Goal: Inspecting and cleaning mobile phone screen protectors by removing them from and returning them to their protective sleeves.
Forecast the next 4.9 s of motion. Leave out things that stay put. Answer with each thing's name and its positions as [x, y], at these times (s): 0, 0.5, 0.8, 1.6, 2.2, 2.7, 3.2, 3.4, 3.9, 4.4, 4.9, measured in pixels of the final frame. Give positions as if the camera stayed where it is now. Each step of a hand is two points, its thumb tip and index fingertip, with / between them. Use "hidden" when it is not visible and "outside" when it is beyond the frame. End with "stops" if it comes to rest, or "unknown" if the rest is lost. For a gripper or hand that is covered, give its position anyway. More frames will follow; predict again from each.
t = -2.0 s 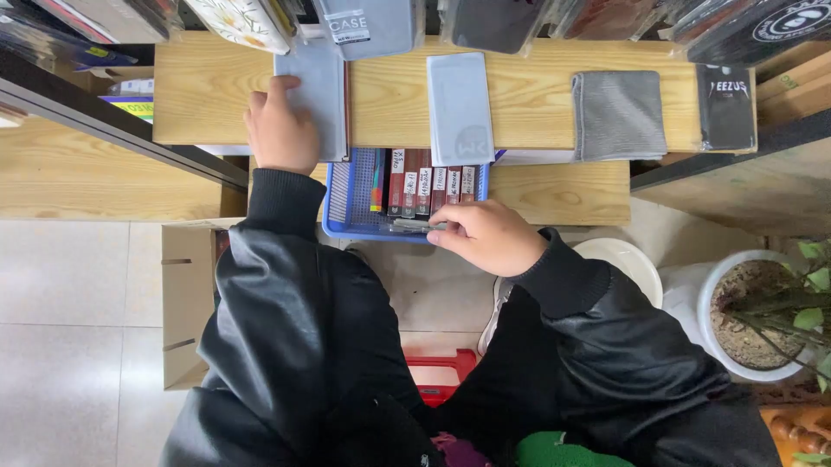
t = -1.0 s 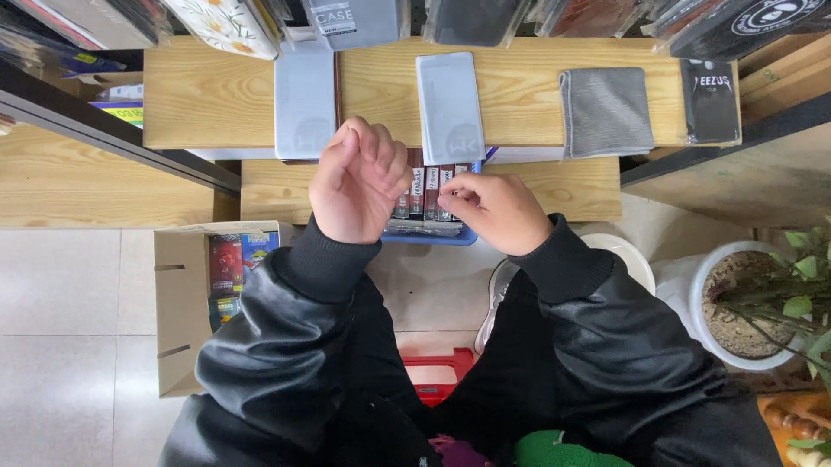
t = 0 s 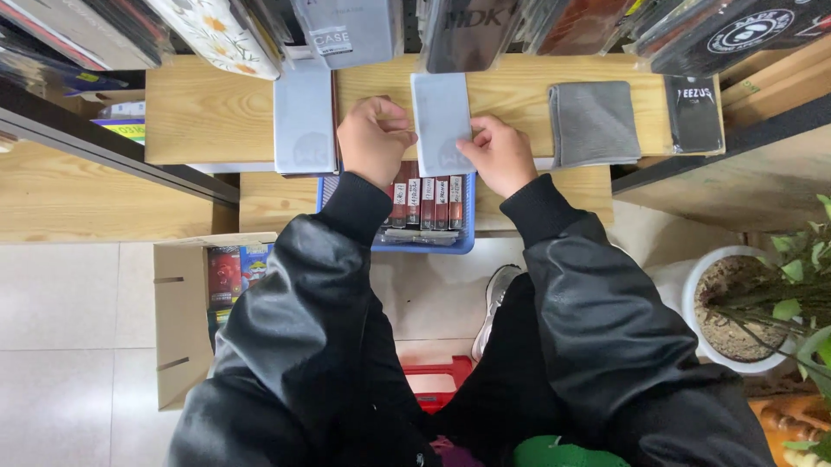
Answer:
translucent white protective sleeve: [443, 123] [443, 123] [443, 123] [449, 126] [442, 126] [412, 158] [420, 198] [420, 203] [430, 207] [432, 200] [430, 191]
black screen protector with winged emblem: hidden hidden hidden hidden hidden hidden hidden hidden [431, 200] [435, 191] [433, 174]
left hand: [410, 137]/[403, 117] [399, 152]/[403, 108] [393, 153]/[394, 110] [402, 133]/[407, 127] [418, 150]/[413, 144] [410, 128]/[407, 132] [399, 153]/[455, 146] [371, 145]/[469, 152] [378, 154]/[475, 182] [398, 149]/[483, 180] [394, 143]/[474, 160]
right hand: [459, 143]/[470, 126] [446, 158]/[469, 124] [462, 156]/[472, 136] [476, 152]/[475, 151] [457, 156]/[465, 152] [437, 204]/[435, 204] [420, 260]/[431, 273] [422, 264]/[436, 277] [413, 257]/[436, 277] [419, 250]/[429, 262] [417, 245]/[423, 247]

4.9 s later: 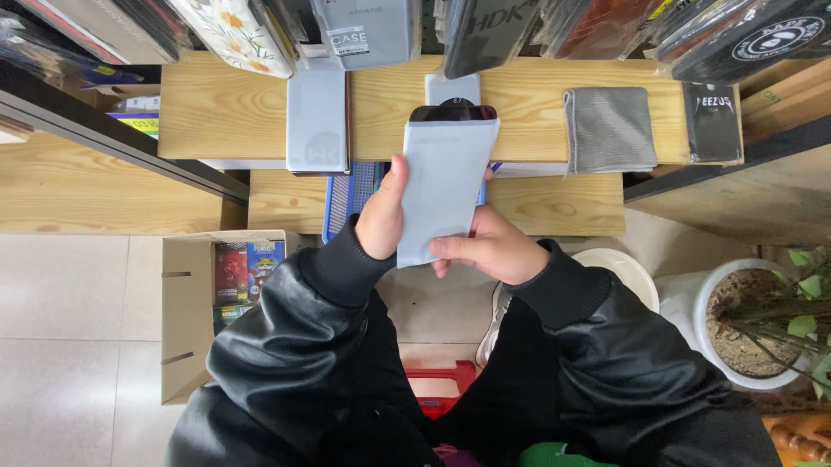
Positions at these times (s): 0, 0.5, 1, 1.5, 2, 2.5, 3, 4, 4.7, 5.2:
translucent white protective sleeve: [444, 192] [446, 208] [440, 209] [430, 223] [479, 292] [486, 308] [487, 320] [462, 287] [444, 257] [429, 237]
black screen protector with winged emblem: [447, 175] [448, 190] [440, 184] [430, 189] [484, 262] [522, 213] [570, 175] [465, 261] [441, 233] [422, 215]
left hand: [409, 142]/[489, 162] [397, 148]/[486, 162] [392, 153]/[482, 162] [385, 161]/[470, 168] [481, 246]/[520, 238] [493, 281]/[530, 260] [488, 296]/[540, 284] [430, 202]/[510, 231] [409, 187]/[465, 177] [372, 166]/[432, 155]
right hand: [428, 247]/[433, 249] [423, 256]/[421, 266] [431, 250]/[420, 244] [512, 168]/[477, 171] [553, 189]/[465, 171] [608, 142]/[531, 127] [675, 105]/[595, 88] [523, 155]/[454, 165] [480, 204]/[453, 149] [449, 270]/[412, 218]

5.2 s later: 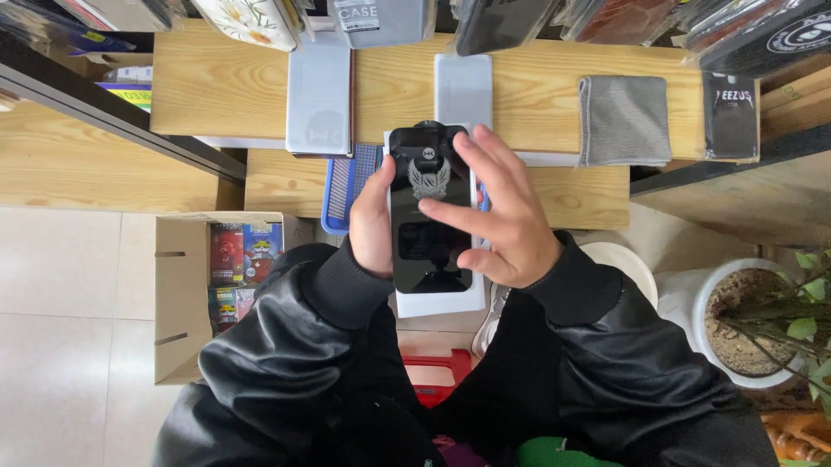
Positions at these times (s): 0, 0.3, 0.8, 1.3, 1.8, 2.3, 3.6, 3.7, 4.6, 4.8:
translucent white protective sleeve: [438, 231] [416, 210] [418, 211] [442, 241] [444, 247] [432, 233] [431, 234] [427, 230] [431, 238] [431, 242]
black screen protector with winged emblem: [431, 208] [410, 191] [411, 192] [444, 222] [445, 228] [434, 221] [437, 225] [431, 219] [439, 229] [442, 234]
left hand: [380, 153]/[445, 144] [355, 141]/[436, 134] [368, 143]/[430, 138] [410, 171]/[457, 158] [416, 172]/[465, 164] [403, 168]/[471, 158] [416, 175]/[479, 193] [401, 167]/[465, 154] [406, 173]/[470, 165] [416, 178]/[483, 196]
right hand: [461, 268]/[422, 211] [444, 301]/[403, 243] [446, 290]/[399, 240] [485, 222]/[450, 160] [495, 197]/[481, 127] [487, 204]/[472, 138] [473, 231]/[452, 154] [453, 256]/[427, 179] [465, 248]/[428, 181] [484, 226]/[458, 150]

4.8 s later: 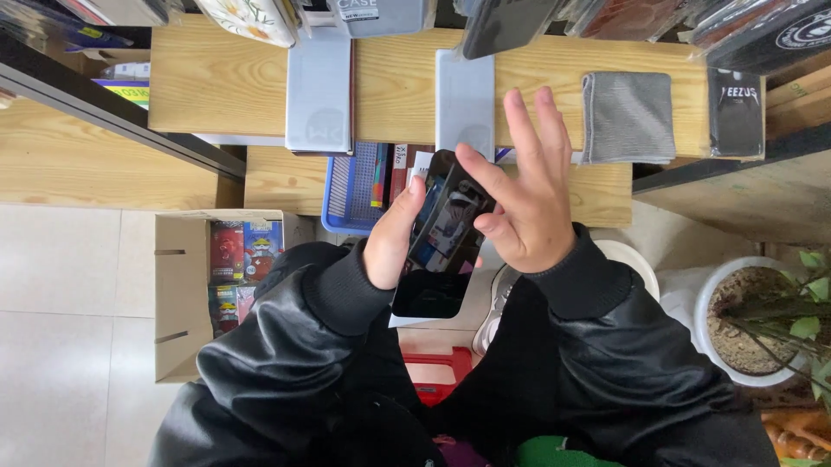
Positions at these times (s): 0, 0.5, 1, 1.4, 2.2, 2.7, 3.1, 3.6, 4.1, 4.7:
translucent white protective sleeve: [432, 241] [405, 217] [431, 247] [433, 249] [433, 239] [430, 231] [421, 227] [412, 208] [377, 187] [396, 193]
black screen protector with winged emblem: [444, 233] [410, 191] [440, 234] [447, 238] [441, 226] [435, 215] [422, 212] [402, 184] [357, 156] [387, 165]
left hand: [418, 177]/[485, 195] [357, 143]/[449, 154] [420, 176]/[471, 165] [436, 192]/[487, 207] [409, 182]/[478, 171] [389, 169]/[468, 154] [370, 159]/[448, 150] [346, 129]/[453, 124] [296, 118]/[371, 89] [319, 117]/[405, 96]
right hand: [487, 226]/[460, 148] [417, 335]/[371, 279] [450, 260]/[422, 190] [467, 238]/[454, 164] [483, 212]/[474, 136] [484, 200]/[482, 127] [472, 218]/[469, 137] [456, 250]/[448, 170] [444, 317]/[416, 244] [414, 329]/[379, 261]

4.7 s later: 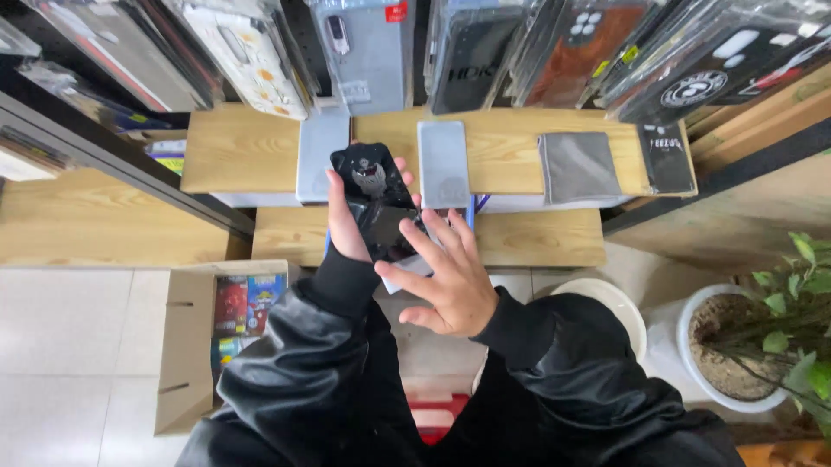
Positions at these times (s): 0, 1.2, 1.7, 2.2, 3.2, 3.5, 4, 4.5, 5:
translucent white protective sleeve: [387, 226] [381, 239] [385, 232] [396, 238] [419, 272] [415, 266] [414, 249] [393, 240] [409, 241]
black screen protector with winged emblem: [379, 204] [366, 207] [371, 203] [388, 211] [444, 271] [438, 261] [437, 249] [493, 226] [487, 231]
left hand: [326, 168]/[392, 151] [314, 174]/[346, 150] [318, 174]/[353, 149] [342, 176]/[375, 155] [457, 281]/[447, 198] [457, 266]/[438, 191] [458, 253]/[423, 178] [398, 201]/[419, 196] [404, 205]/[408, 213]
right hand: [404, 326]/[374, 271] [422, 306]/[399, 257] [419, 306]/[398, 254] [409, 326]/[383, 276] [463, 271]/[436, 220] [464, 224]/[462, 198] [443, 233]/[439, 199] [542, 188]/[453, 202] [537, 201]/[453, 208]

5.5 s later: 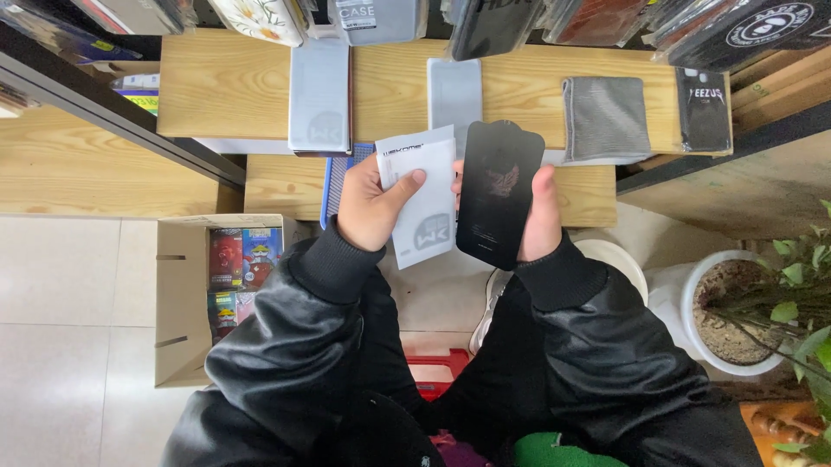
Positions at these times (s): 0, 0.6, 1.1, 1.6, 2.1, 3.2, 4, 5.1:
translucent white protective sleeve: [419, 196] [419, 193] [413, 197] [420, 199] [422, 206] [424, 205] [440, 209] [430, 236]
black screen protector with winged emblem: [499, 195] [496, 190] [484, 192] [494, 184] [545, 167] [518, 161] [476, 180] [433, 229]
left hand: [423, 166]/[420, 165] [447, 170]/[442, 162] [414, 165]/[407, 154] [419, 163]/[417, 159] [427, 176]/[429, 176] [429, 188]/[439, 187] [449, 201]/[452, 198] [443, 179]/[440, 171]
right hand: [548, 169]/[459, 170] [542, 153]/[454, 164] [505, 167]/[477, 143] [489, 195]/[514, 128] [617, 147]/[589, 93] [566, 138]/[566, 116] [475, 175]/[527, 124] [448, 214]/[449, 165]

